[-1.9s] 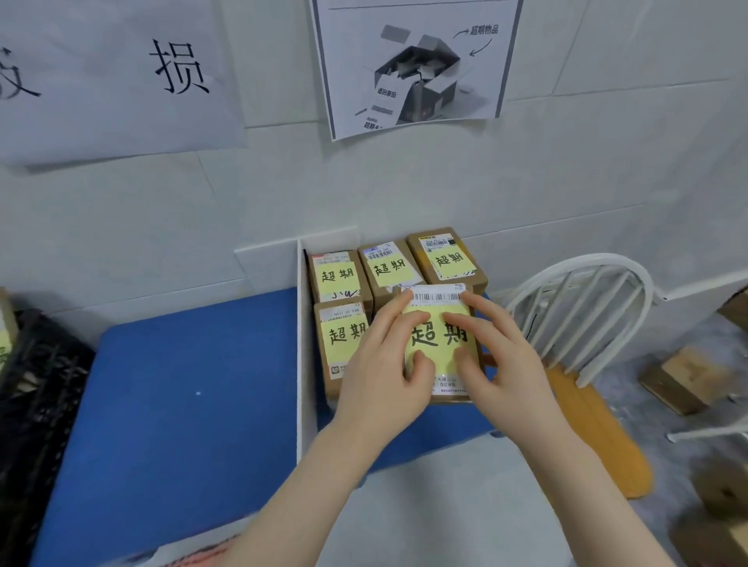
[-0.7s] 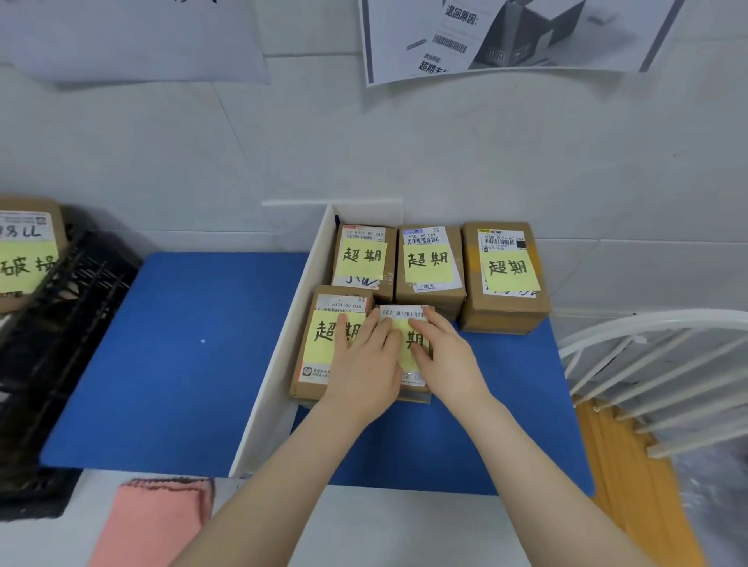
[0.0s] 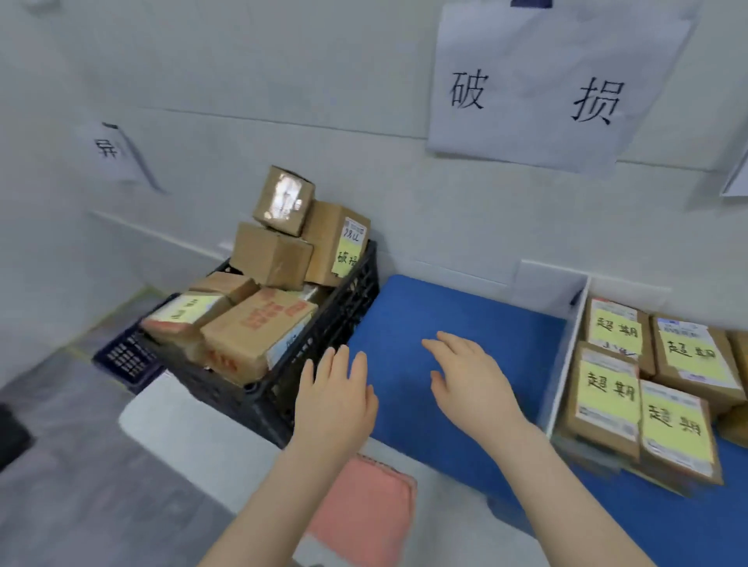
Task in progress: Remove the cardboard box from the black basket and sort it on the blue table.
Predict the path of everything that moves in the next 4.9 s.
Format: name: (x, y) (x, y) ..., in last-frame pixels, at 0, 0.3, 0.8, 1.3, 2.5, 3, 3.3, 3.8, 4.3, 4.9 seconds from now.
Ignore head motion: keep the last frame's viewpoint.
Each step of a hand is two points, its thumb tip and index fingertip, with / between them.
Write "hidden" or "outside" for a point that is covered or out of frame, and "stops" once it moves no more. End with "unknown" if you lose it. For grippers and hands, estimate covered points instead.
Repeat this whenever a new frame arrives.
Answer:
red-edged cardboard box with yellow 超期 note: (183, 320) (183, 320) (183, 320) (178, 317) (175, 313) (159, 286) (164, 268) (206, 288) (230, 283) outside
left hand: (369, 380)/(361, 344) (254, 379)/(255, 353) (222, 355)/(229, 337) (167, 319)/(164, 310) (178, 321)/(174, 302) (152, 302)/(154, 280) (150, 285)/(153, 255) (189, 293)/(195, 272) (202, 294)/(229, 264) outside
right hand: (435, 368)/(425, 333) (332, 370)/(325, 341) (278, 340)/(271, 320) (198, 297)/(195, 292) (202, 300)/(188, 295) (185, 280)/(168, 274) (185, 274)/(169, 262) (214, 292)/(211, 271) (225, 294)/(240, 268) outside

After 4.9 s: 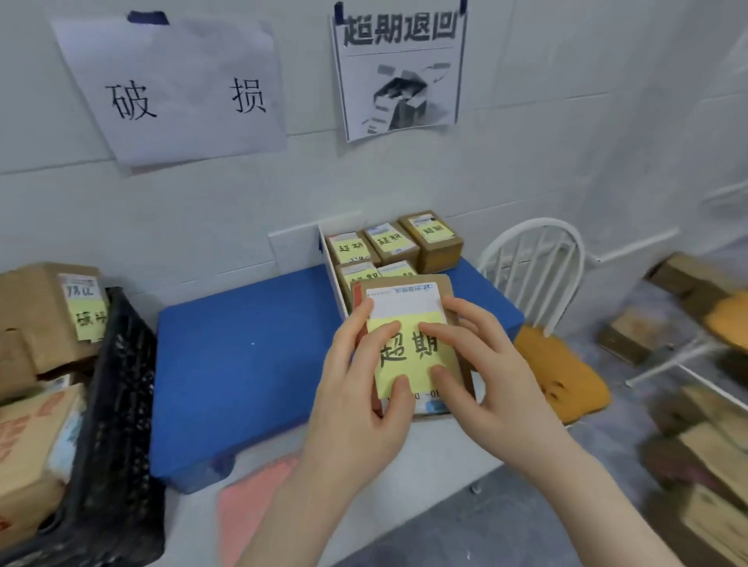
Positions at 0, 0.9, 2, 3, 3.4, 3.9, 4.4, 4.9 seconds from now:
red-edged cardboard box with yellow 超期 note: (409, 347) (481, 262) (445, 275) hidden hidden hidden hidden hidden
red-printed cardboard box with blue note: (33, 462) (33, 462) (33, 462) (33, 462) (33, 462) (6, 462) outside outside
left hand: (400, 376)/(398, 325) (485, 272)/(476, 246) (447, 278)/(439, 266) (52, 491)/(28, 471) (1, 505)/outside outside outside outside
right hand: (433, 364)/(423, 324) (501, 269)/(490, 249) (455, 274)/(443, 260) (154, 413)/(121, 392) (101, 429)/(71, 413) (46, 440)/(26, 427) outside (20, 450)/(24, 412)

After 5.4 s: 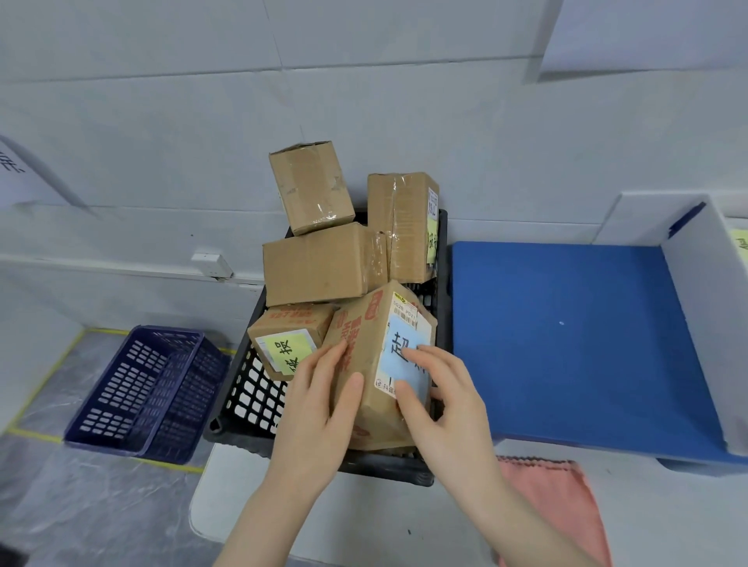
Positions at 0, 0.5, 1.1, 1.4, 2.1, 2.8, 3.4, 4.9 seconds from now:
red-printed cardboard box with blue note: (380, 362) (401, 360) (450, 340) outside outside outside outside outside
left hand: (356, 377)/(349, 336) (377, 383)/(382, 333) (446, 388)/(456, 315) outside outside outside outside (605, 420)/(559, 375)
right hand: (400, 383)/(401, 350) (416, 377)/(407, 347) (487, 385)/(479, 330) outside outside outside outside (644, 385)/(599, 362)

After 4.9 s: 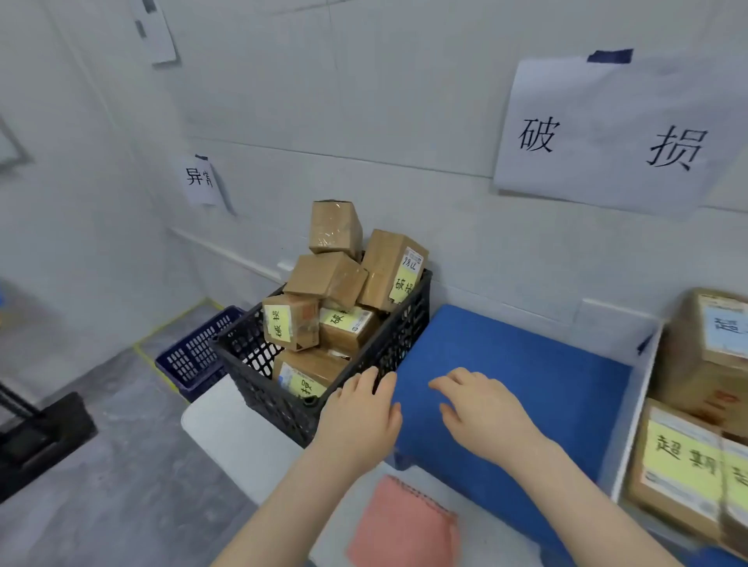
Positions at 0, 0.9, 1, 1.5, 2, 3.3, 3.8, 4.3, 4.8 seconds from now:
wide taped cardboard box with yellow 超期 note: (335, 227) (335, 227) (335, 227) (336, 231) (331, 226) (363, 266) (364, 250) (338, 270) (405, 321)
left hand: (396, 399)/(392, 368) (315, 345)/(322, 327) (314, 335)/(321, 320) (310, 193)/(319, 188) (320, 198)/(336, 198) (344, 287)/(347, 265) (353, 273)/(363, 247) (321, 279)/(340, 255) (378, 336)/(409, 302)
right hand: (443, 396)/(428, 375) (356, 344)/(353, 331) (354, 333)/(351, 321) (349, 203)/(349, 199) (338, 199)/(336, 199) (386, 264)/(370, 243) (392, 257)/(381, 232) (357, 288)/(357, 260) (423, 350)/(433, 314)

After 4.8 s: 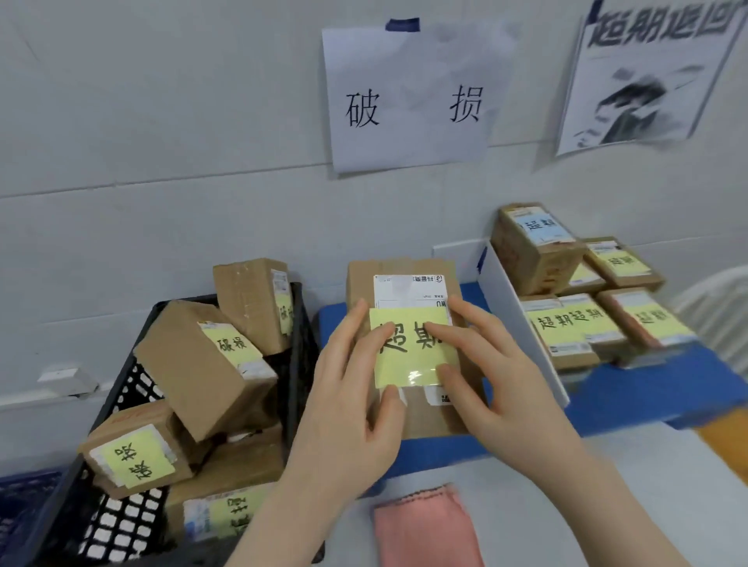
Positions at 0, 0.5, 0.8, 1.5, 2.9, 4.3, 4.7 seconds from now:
wide taped cardboard box with yellow 超期 note: (409, 347) outside outside (656, 234) (595, 245) stops
long cardboard box with yellow 破损 note: (206, 367) (206, 367) (206, 367) (206, 367) (206, 367) (223, 363) (220, 358)
left hand: (390, 384)/(391, 324) outside/(742, 335) outside (650, 243)/(638, 223) (469, 350)/(438, 324) (207, 351)/(196, 323) (156, 358)/(171, 320)
right hand: (446, 365)/(428, 323) outside outside (672, 241)/(657, 225) (506, 299)/(478, 286) (246, 344)/(223, 333) (199, 341)/(182, 319)

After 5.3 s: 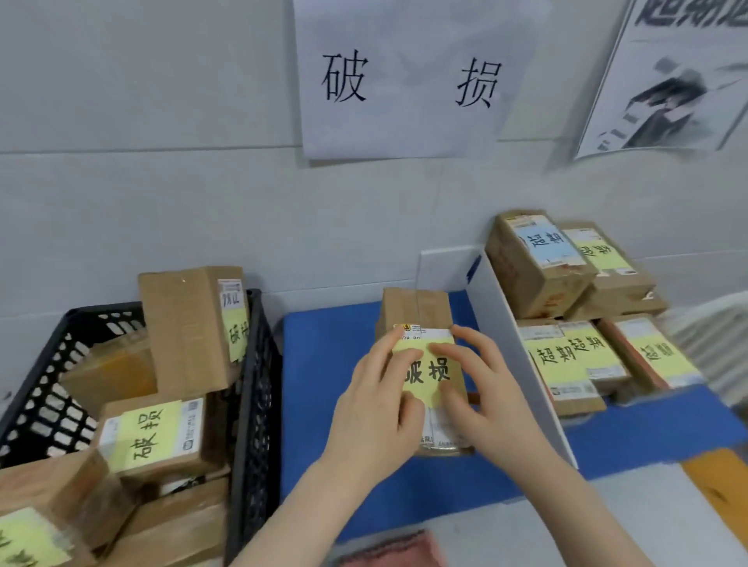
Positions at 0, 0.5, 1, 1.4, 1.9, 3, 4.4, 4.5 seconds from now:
long cardboard box with yellow 破损 note: (421, 368) (450, 352) (456, 315) (464, 307) stops
cardboard box with 破损 note and handwritten 7786: (194, 329) (194, 329) (194, 329) (194, 329) (187, 321) (164, 318) (390, 350) (398, 357)
left hand: (405, 393)/(421, 349) (455, 362)/(459, 335) (468, 311)/(467, 285) (432, 298)/(428, 272) (224, 345)/(219, 318) (183, 347)/(167, 318) (378, 361)/(386, 333) (389, 361)/(394, 337)
right hand: (446, 382)/(428, 350) (476, 347)/(453, 324) (480, 299)/(470, 288) (459, 313)/(446, 287) (287, 344)/(258, 325) (205, 317)/(186, 289) (413, 360)/(397, 335) (420, 358)/(404, 336)

